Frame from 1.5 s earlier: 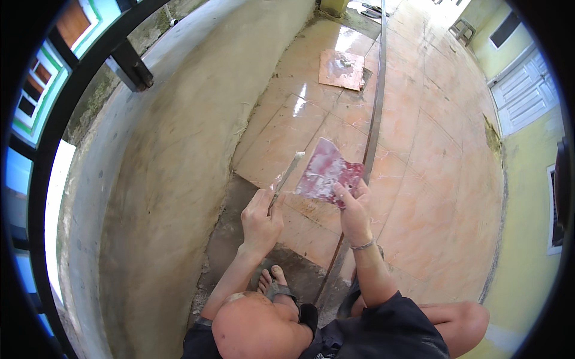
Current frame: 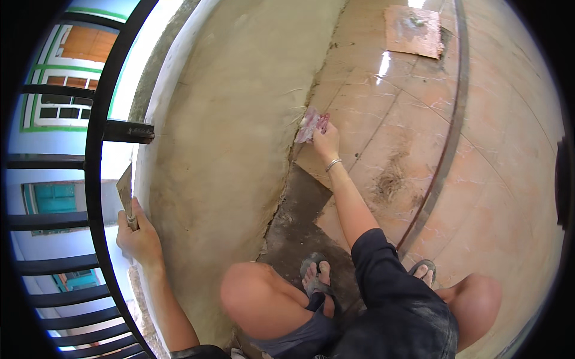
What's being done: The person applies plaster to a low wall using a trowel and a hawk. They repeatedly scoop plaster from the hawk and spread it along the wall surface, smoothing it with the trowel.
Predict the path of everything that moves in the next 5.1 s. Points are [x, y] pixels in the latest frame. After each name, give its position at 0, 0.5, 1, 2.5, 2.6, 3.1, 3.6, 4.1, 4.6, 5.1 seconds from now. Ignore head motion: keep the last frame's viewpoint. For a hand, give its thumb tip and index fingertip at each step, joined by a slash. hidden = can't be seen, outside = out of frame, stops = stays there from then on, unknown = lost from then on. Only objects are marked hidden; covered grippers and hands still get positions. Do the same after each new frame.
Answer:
small metal pointing trowel: [127, 197] [127, 226] [123, 216] [122, 210] stops
red plastic plaster scraper: [312, 126] [299, 120] [310, 124] [298, 136] [314, 120] [303, 118] [299, 142] [311, 110] [292, 99] [283, 112]
left hand: [134, 201]/[137, 215] [136, 213]/[137, 215] [133, 209]/[134, 209] [131, 203]/[135, 213] stops
right hand: [317, 129]/[317, 129] [300, 126]/[301, 122] [305, 125]/[305, 131] [300, 134]/[299, 133] [313, 126]/[312, 125] [302, 121]/[305, 117] [300, 141]/[303, 133] [309, 116]/[313, 115] [293, 102]/[294, 100] [288, 120]/[292, 104]

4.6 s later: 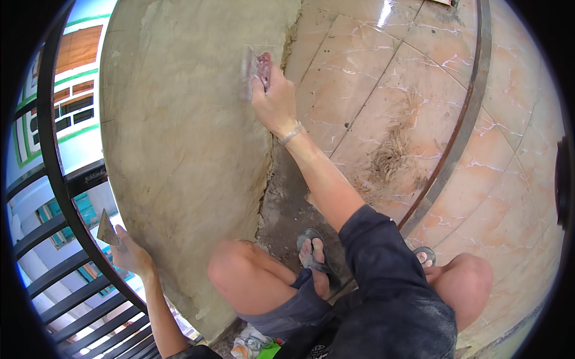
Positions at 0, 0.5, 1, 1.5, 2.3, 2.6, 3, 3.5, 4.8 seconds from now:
small metal pointing trowel: [110, 233] [111, 231] [111, 229] [110, 226] [111, 225] [109, 226] [109, 224] [109, 224] [117, 219]
red plastic plaster scraper: [257, 73] [240, 97] [274, 119] [280, 129] [263, 147] [262, 132] [266, 136] [253, 150] [258, 139]
left hand: [118, 226]/[126, 234] [118, 226]/[126, 233] [119, 226]/[123, 226] [118, 224]/[120, 222] [118, 224]/[119, 221] [118, 224]/[117, 221] [118, 224]/[117, 221] [118, 223]/[118, 220] [119, 221]/[128, 234]
right hand: [258, 77]/[261, 72] [248, 107]/[253, 83] [277, 127]/[281, 114] [281, 137]/[288, 122] [268, 146]/[271, 134] [265, 145]/[269, 128] [267, 150]/[269, 134] [257, 151]/[259, 141] [263, 145]/[260, 135]

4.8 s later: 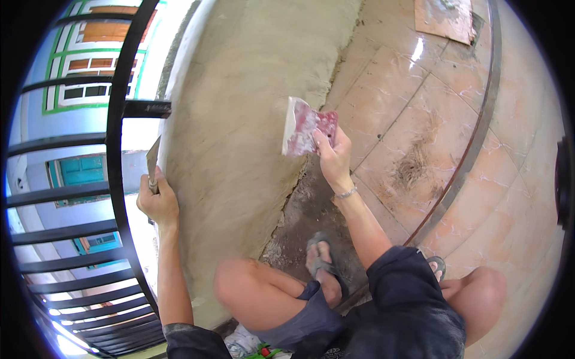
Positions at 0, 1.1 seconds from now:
red plastic plaster scraper: [308, 128] [252, 146]
right hand: [312, 133]/[310, 126] [255, 146]/[260, 126]

